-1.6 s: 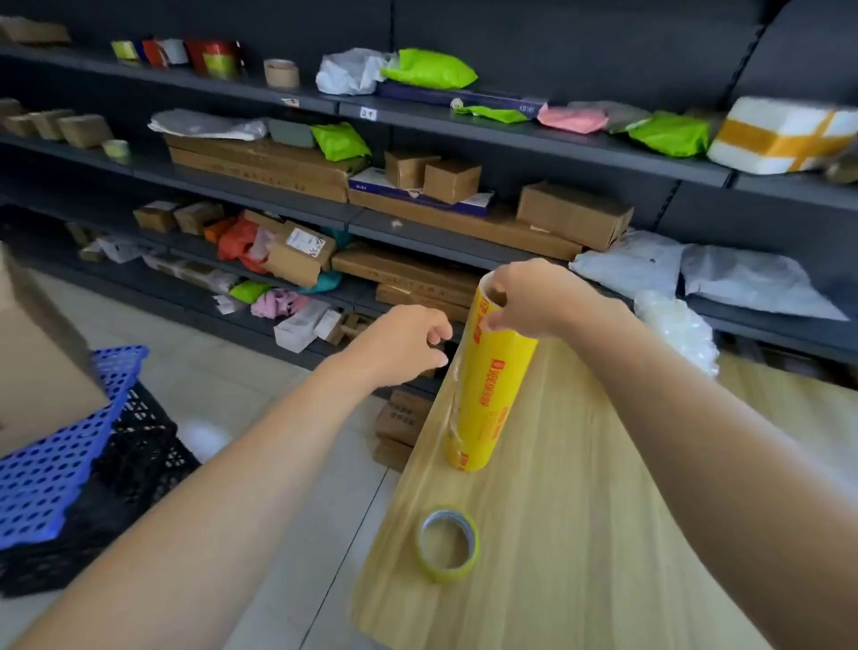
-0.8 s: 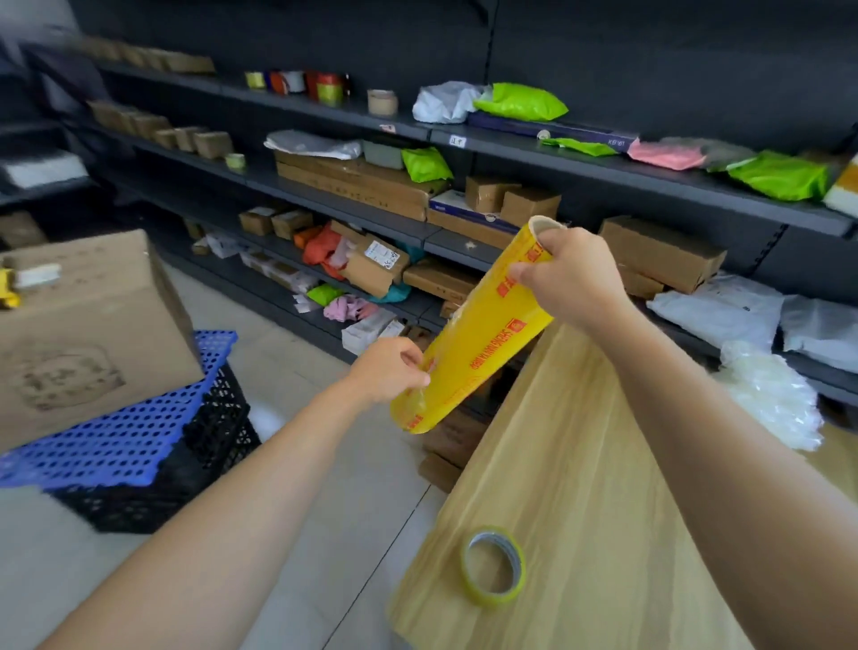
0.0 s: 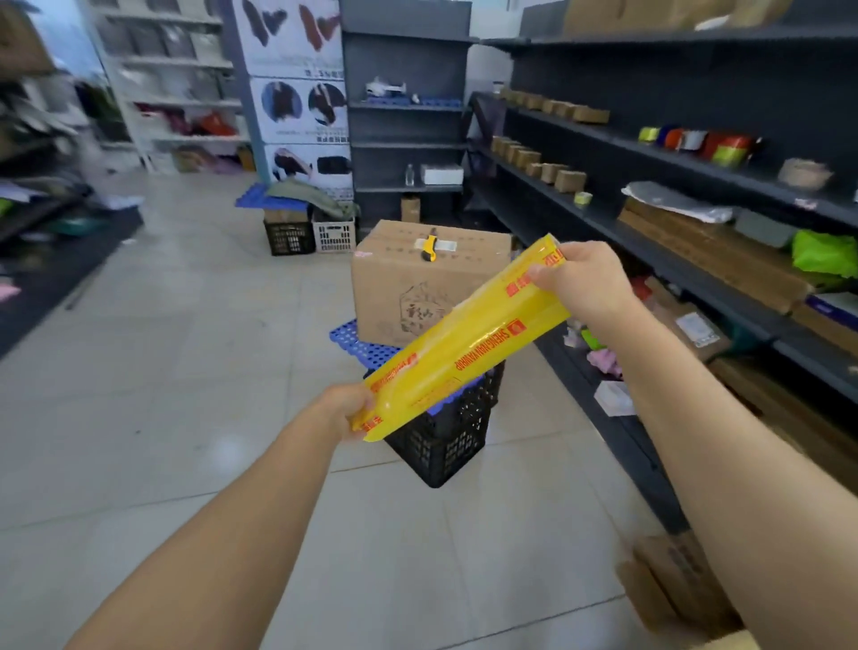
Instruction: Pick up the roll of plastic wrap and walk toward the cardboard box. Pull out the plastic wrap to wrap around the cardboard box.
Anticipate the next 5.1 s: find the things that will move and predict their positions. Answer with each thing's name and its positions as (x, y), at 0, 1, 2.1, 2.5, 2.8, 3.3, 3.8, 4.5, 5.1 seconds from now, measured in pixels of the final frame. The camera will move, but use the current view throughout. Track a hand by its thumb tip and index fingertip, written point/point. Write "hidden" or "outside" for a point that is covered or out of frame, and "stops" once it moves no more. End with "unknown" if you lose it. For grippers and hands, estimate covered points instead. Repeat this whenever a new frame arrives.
yellow roll of plastic wrap: (463, 340) (317, 234) (323, 228) (321, 232) (318, 238) (325, 253) (328, 252) (318, 253) (317, 255)
left hand: (371, 421)/(369, 408) (270, 281)/(266, 284) (312, 210)/(314, 204) (324, 212)/(320, 210) (325, 227)/(325, 226) (332, 244)/(330, 243) (330, 258)/(326, 253) (321, 274)/(322, 270) (314, 281)/(313, 277)
right hand: (530, 266)/(538, 278) (345, 172)/(358, 182) (328, 183)/(339, 184) (332, 192)/(340, 195) (337, 206)/(346, 209) (347, 217)/(362, 218) (337, 219)/(353, 219) (334, 215)/(328, 213) (330, 219)/(321, 215)

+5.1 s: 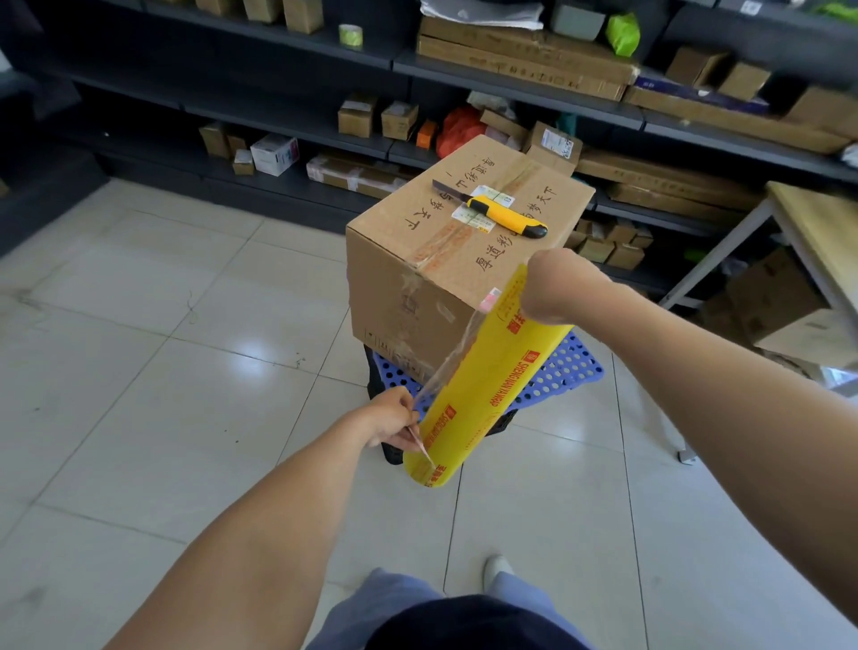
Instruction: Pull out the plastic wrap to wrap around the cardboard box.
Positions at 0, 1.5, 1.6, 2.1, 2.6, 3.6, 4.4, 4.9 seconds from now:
yellow roll of plastic wrap: (485, 375) (459, 372) (459, 368) (465, 385) (448, 389) (441, 379) (447, 386) (454, 390)
left hand: (415, 417)/(412, 415) (439, 330)/(439, 330) (436, 331)/(434, 327) (397, 310)/(399, 308) (415, 311)/(420, 307) (441, 323)/(446, 321) (414, 380)/(424, 368) (405, 371)/(410, 377)
right hand: (541, 295)/(542, 302) (490, 313)/(474, 296) (488, 312)/(474, 297) (494, 324)/(483, 317) (478, 339)/(477, 330) (454, 342)/(467, 331) (460, 348)/(473, 337) (471, 358)/(483, 343)

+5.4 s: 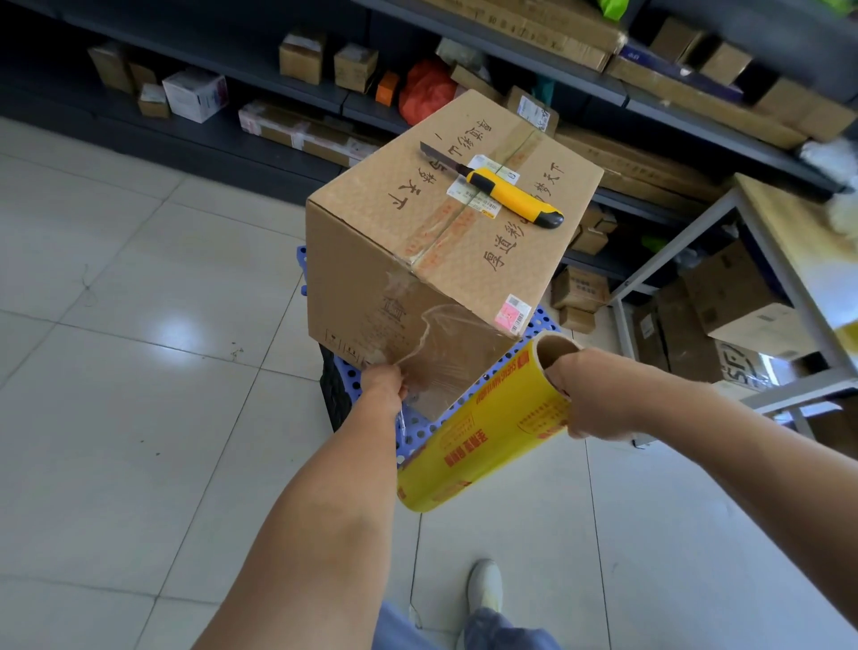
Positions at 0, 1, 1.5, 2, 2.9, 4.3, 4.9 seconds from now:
yellow roll of plastic wrap: (484, 428) (473, 425) (470, 422) (473, 421) (484, 429) (517, 393) (540, 385)
left hand: (385, 371)/(386, 365) (396, 403)/(403, 397) (400, 396)/(403, 383) (413, 397)/(416, 387) (406, 426)/(415, 431) (455, 439)/(462, 446) (496, 453)/(492, 446)
right hand: (571, 419)/(554, 402) (519, 417)/(536, 389) (513, 415)/(531, 386) (509, 419)/(530, 384) (520, 408)/(555, 389) (596, 372)/(581, 357) (603, 358)/(604, 341)

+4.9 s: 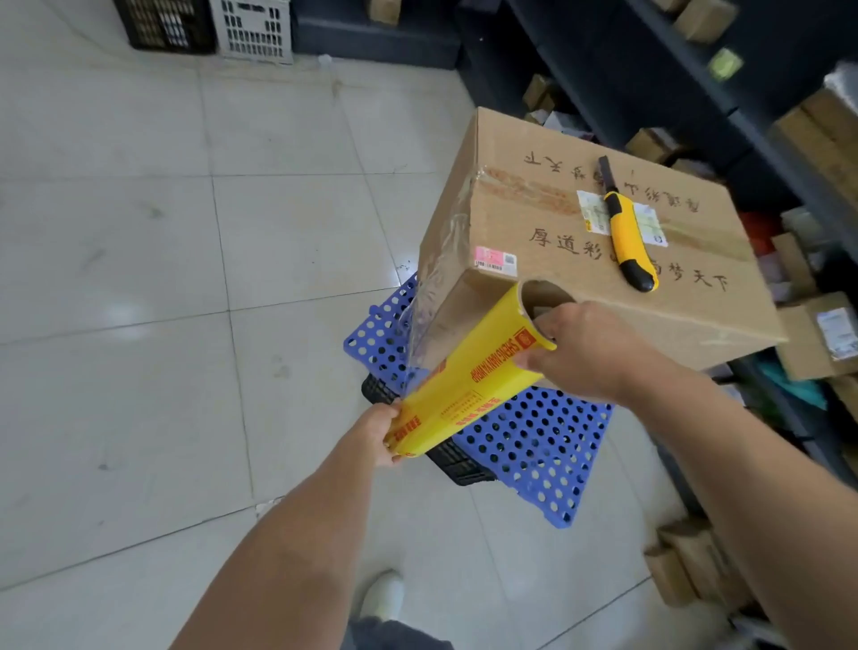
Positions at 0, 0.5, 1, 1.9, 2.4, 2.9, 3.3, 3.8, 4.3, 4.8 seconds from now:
yellow roll of plastic wrap: (472, 375) (487, 372) (526, 389) (580, 385) (606, 408) (635, 409) (662, 397) (695, 418) (720, 423) (738, 410)
left hand: (401, 410)/(408, 408) (416, 393)/(423, 405) (460, 451)/(462, 438) (507, 444)/(502, 448) (521, 470)/(524, 469) (552, 469)/(549, 474) (595, 475)/(584, 472) (622, 496)/(599, 498) (637, 497)/(616, 497) (668, 486)/(644, 485)
right hand: (509, 348)/(535, 355) (514, 344)/(566, 351) (562, 352)/(575, 315) (639, 356)/(691, 348) (673, 384)/(727, 377) (717, 386)/(741, 371) (762, 385)/(753, 364) (812, 397)/(784, 378) (834, 405)/(854, 391) (857, 399)/(837, 382)

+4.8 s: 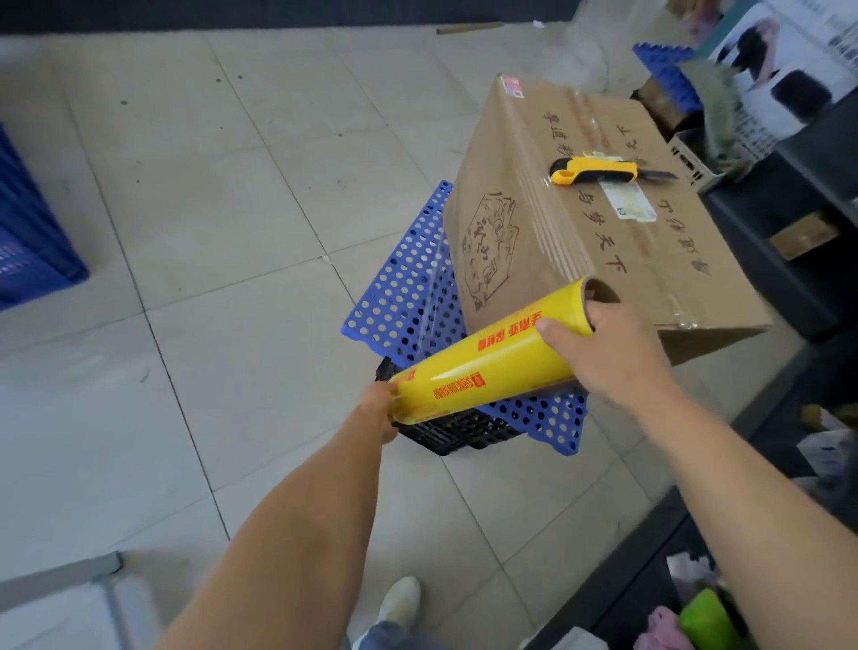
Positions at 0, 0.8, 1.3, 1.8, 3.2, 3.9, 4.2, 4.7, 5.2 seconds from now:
yellow roll of plastic wrap: (495, 359) (528, 409) (566, 413) (577, 413) (605, 399) (639, 405) (662, 408) (675, 403) (690, 393)
left hand: (398, 389)/(394, 391) (430, 394)/(408, 418) (474, 419)/(474, 435) (486, 435)/(477, 452) (536, 465)/(524, 470) (568, 472)/(561, 476) (593, 480)/(585, 484) (612, 478)/(606, 474) (635, 443)/(617, 440)
right hand: (536, 312)/(557, 341) (581, 395)/(615, 418) (619, 436)/(614, 408) (649, 440)/(632, 397) (704, 421)/(692, 401) (761, 425)/(729, 393) (788, 418)/(754, 395) (801, 414)/(761, 367) (818, 398)/(797, 375)

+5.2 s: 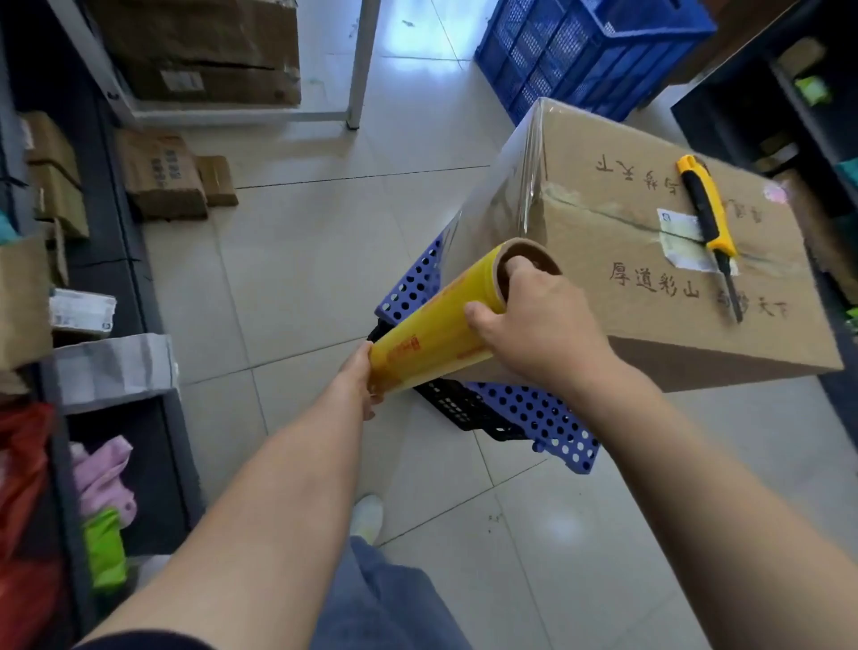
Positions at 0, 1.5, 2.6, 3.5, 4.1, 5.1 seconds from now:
yellow roll of plastic wrap: (449, 326) (528, 400) (581, 443) (639, 467) (663, 462) (702, 454)
left hand: (383, 341)/(380, 364) (432, 417)/(432, 429) (481, 462)/(463, 475) (529, 506)/(527, 501) (572, 516)/(552, 510) (609, 518)/(588, 514)
right hand: (461, 294)/(491, 290) (582, 449)/(594, 446) (670, 492)/(676, 476) (745, 479)/(740, 464) (769, 464)/(756, 446) (819, 461)/(805, 437)

